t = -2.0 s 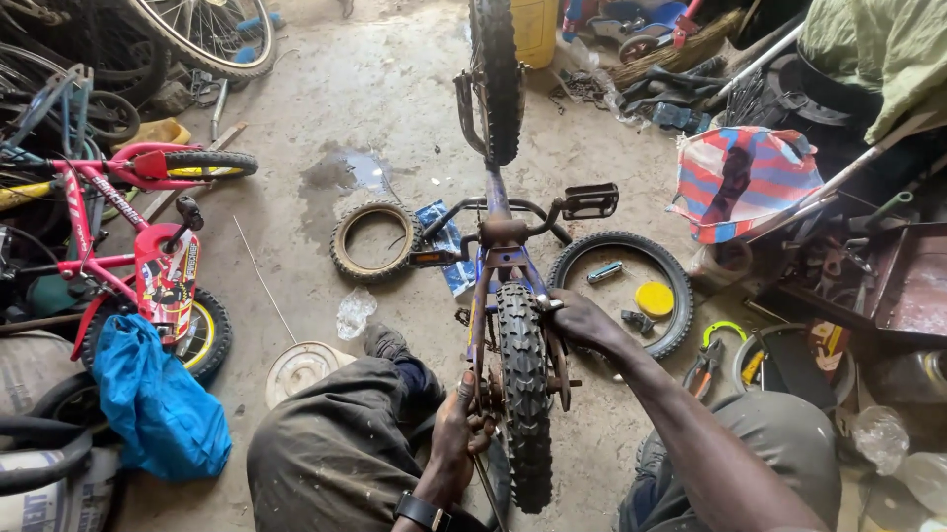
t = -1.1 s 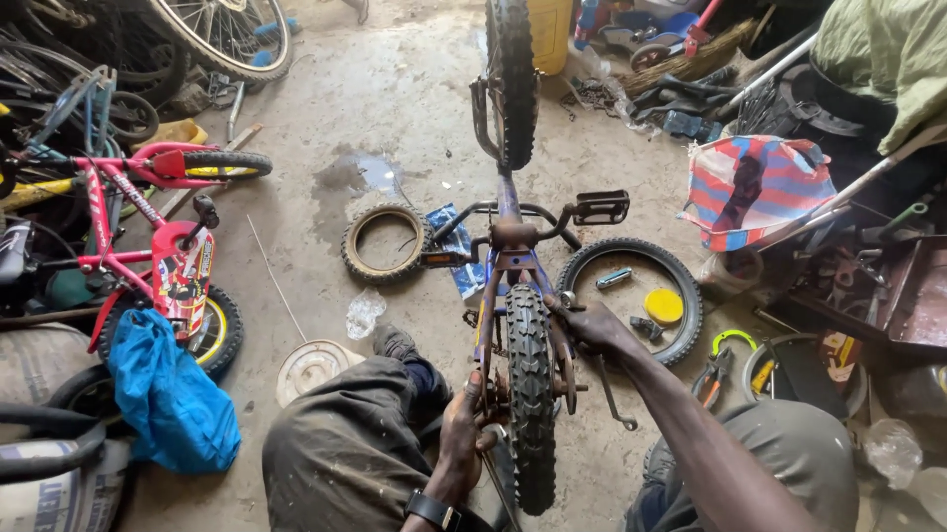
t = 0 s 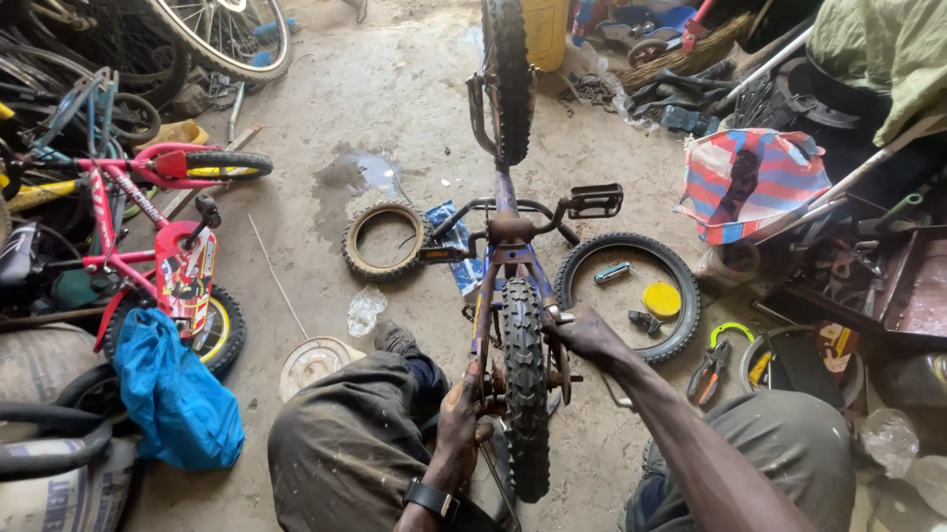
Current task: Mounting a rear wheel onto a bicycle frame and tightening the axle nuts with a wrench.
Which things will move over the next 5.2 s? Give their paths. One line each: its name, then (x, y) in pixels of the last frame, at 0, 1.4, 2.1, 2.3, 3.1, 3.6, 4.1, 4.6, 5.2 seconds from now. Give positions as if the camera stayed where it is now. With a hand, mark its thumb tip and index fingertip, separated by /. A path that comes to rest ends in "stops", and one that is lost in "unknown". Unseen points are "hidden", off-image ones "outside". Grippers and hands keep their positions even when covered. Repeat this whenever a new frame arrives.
dark offset ring wrench: (595, 366) (594, 374) (585, 364) (592, 366) (592, 369) (589, 368) (596, 374) (633, 452) (610, 447)
left hand: (471, 366)/(493, 382) (472, 369)/(492, 385) (470, 370)/(491, 384) (471, 369)/(493, 383) (475, 369)/(495, 377) (477, 367)/(493, 382) (474, 365)/(492, 380) (476, 373)/(487, 381) (472, 381)/(474, 380)
right hand: (538, 321)/(558, 339) (546, 306)/(548, 332) (551, 306)/(561, 333) (554, 309)/(563, 333) (569, 304)/(570, 327) (556, 307)/(562, 322) (553, 310)/(565, 331) (602, 367)/(609, 375) (595, 389)/(583, 389)

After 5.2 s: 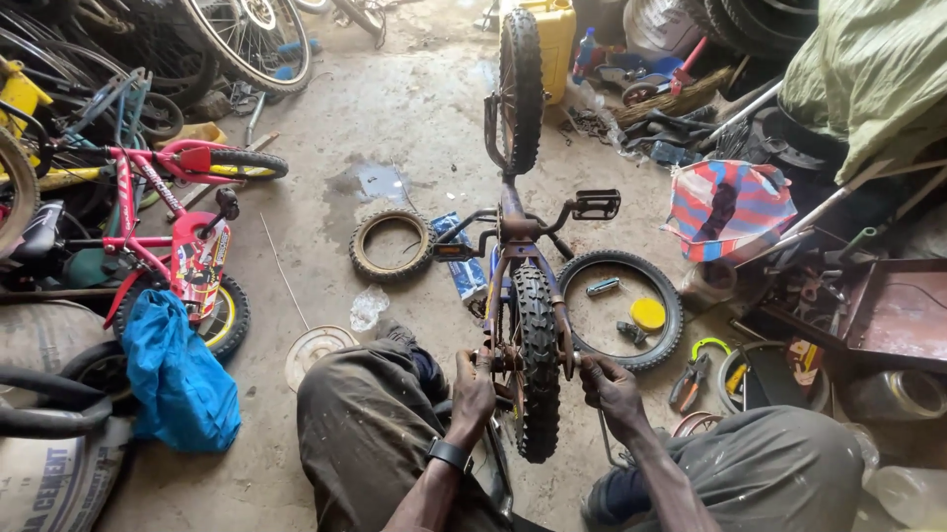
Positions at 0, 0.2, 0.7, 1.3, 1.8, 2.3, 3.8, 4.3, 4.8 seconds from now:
long offset ring wrench: (493, 440) (492, 442) (489, 445) (478, 442) (457, 438) (460, 441) (469, 447) (469, 441) (468, 440)
dark offset ring wrench: (601, 414) (598, 413) (593, 399) (587, 403) (589, 405) (591, 404) (611, 436) (598, 434) (598, 426)
left hand: (479, 349)/(480, 353) (479, 349)/(480, 350) (484, 345)/(494, 380) (485, 343)/(487, 366) (495, 347)/(494, 362) (484, 358)/(480, 364) (488, 348)/(493, 366) stops
right hand: (589, 362)/(578, 363) (586, 364)/(574, 357) (582, 356)/(576, 346) (580, 356)/(575, 345) (586, 356)/(579, 348) (579, 355)/(575, 342) (581, 338)/(575, 374) (575, 347)/(567, 382) (577, 339)/(572, 376)

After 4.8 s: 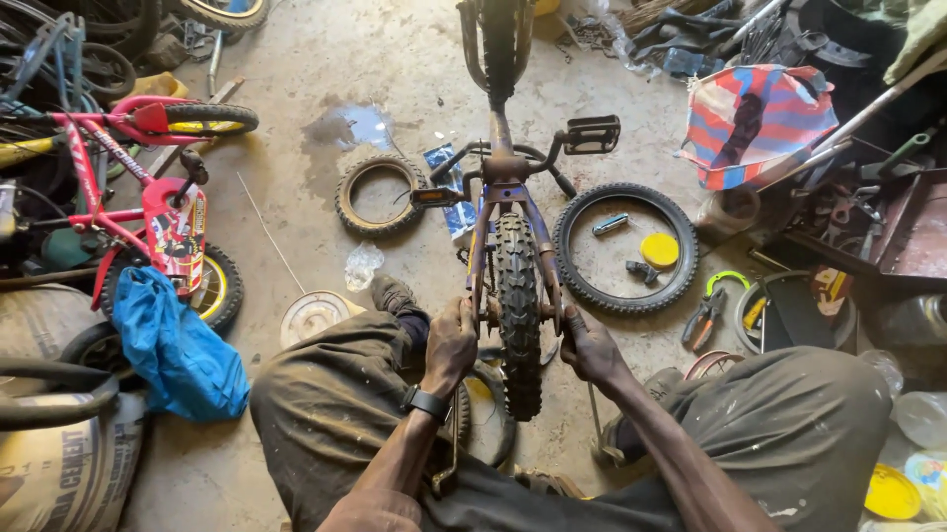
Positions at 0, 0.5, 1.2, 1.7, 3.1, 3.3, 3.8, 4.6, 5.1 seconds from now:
dark offset ring wrench: (590, 390) (589, 394) (578, 384) (593, 394) (615, 374) (607, 376) (591, 381) (595, 390) (592, 397)
right hand: (566, 297)/(561, 338) (566, 304)/(560, 342) (572, 301)/(557, 332) (566, 292)/(557, 328) (591, 301)/(583, 307) (586, 307)/(575, 307) (577, 303)/(567, 315) (580, 306)/(570, 317) (577, 312)/(566, 319)

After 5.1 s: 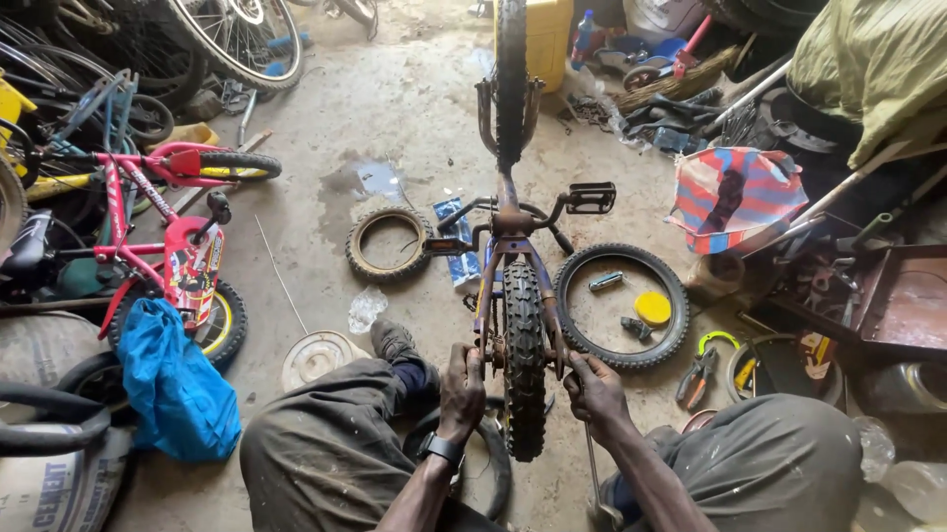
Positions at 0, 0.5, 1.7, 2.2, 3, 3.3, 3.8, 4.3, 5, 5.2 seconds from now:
small purple bicycle: (512, 233) (516, 232) (518, 233) (519, 231) (522, 235) (526, 236) (522, 228) (522, 226) (524, 251) (527, 268)
long offset ring wrench: (462, 446) (462, 440) (458, 440) (456, 431) (484, 449) (483, 436) (480, 420) (482, 421) hidden hidden
dark offset ring wrench: (589, 439) (587, 439) (545, 471) (545, 470) (556, 473) (555, 465) (568, 428) (607, 370) (569, 327) (568, 340)
left hand: (473, 352)/(480, 357) (477, 344)/(481, 352) (481, 345)/(483, 364) (484, 342)/(490, 363) (494, 352)/(501, 366) (493, 355)/(502, 349) (492, 344)/(496, 353) (493, 341)/(498, 358) (499, 365)/(505, 376) (499, 380)/(501, 382)
right hand: (576, 355)/(565, 362) (578, 360)/(568, 360) (585, 353)/(577, 355) (582, 351)/(578, 354) (586, 346)/(588, 358) (586, 347)/(586, 356) (584, 343)/(573, 349) (588, 299)/(584, 322) (548, 330)/(560, 327) (553, 340)/(564, 349)

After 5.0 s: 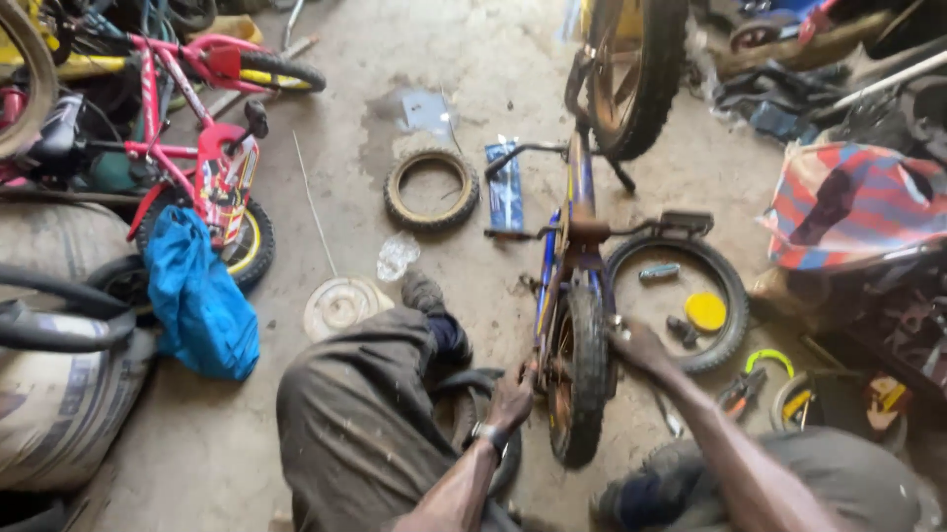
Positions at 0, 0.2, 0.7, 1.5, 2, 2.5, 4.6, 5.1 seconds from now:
small purple bicycle: (584, 241) (582, 258) (581, 259) (586, 173) (607, 101) (609, 59) outside outside
long offset ring wrench: hidden hidden hidden (504, 372) (527, 261) (533, 188) hidden outside
dark offset ring wrench: (618, 334) (613, 345) (610, 344) (648, 318) (668, 211) hidden hidden outside
left hand: (535, 363)/(538, 372) (531, 375)/(531, 373) (530, 370)/(534, 377) (538, 295)/(541, 299) (566, 177)/(565, 201) (576, 91)/(572, 126) outside outside
right hand: (596, 334)/(608, 330) (597, 344)/(606, 352) (596, 342)/(604, 350) (631, 245)/(617, 267) (677, 182)/(653, 178) (676, 118)/(657, 129) outside outside

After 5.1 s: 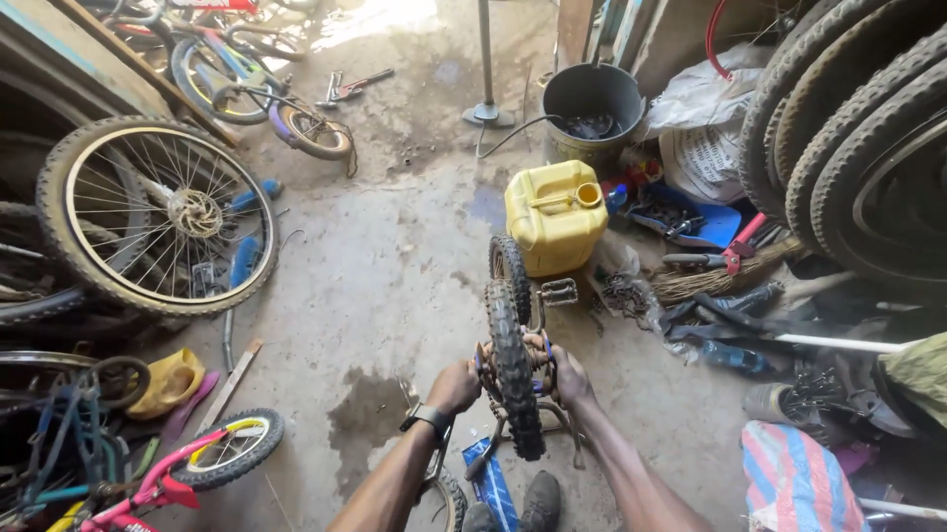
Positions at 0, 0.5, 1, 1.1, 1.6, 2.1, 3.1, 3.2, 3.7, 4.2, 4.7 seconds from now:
small purple bicycle: (515, 352) (513, 307) (519, 303) (525, 294) (538, 276) (570, 238) (575, 238) (569, 238) (584, 255) (590, 258) (573, 264)
long offset ring wrench: (444, 440) (441, 377) (467, 378) (467, 369) (455, 335) (513, 255) (523, 268) (516, 266) (516, 298) (511, 310) (506, 317)
dark offset ring wrench: (573, 432) (577, 366) (548, 363) (542, 362) (512, 359) (513, 319) (514, 247) (513, 251) hidden hidden hidden
left hand: (472, 370)/(478, 389) (476, 313)/(476, 336) (489, 333)/(496, 341) (494, 331)/(496, 336) (491, 303)/(494, 304) (534, 221)/(530, 220) (541, 187)/(560, 201) (539, 180)/(559, 198) (549, 184)/(567, 201) (554, 183)/(572, 201) (534, 187)/(554, 202)
right hand: (551, 348)/(539, 366) (546, 288)/(537, 310) (578, 317)/(566, 323) (586, 321)/(578, 326) (510, 338)/(496, 336) (518, 260)/(512, 256) (534, 267)/(520, 257) (534, 273)/(520, 257) (524, 315)/(524, 302) (524, 328)/(520, 330) (514, 331)/(511, 317)

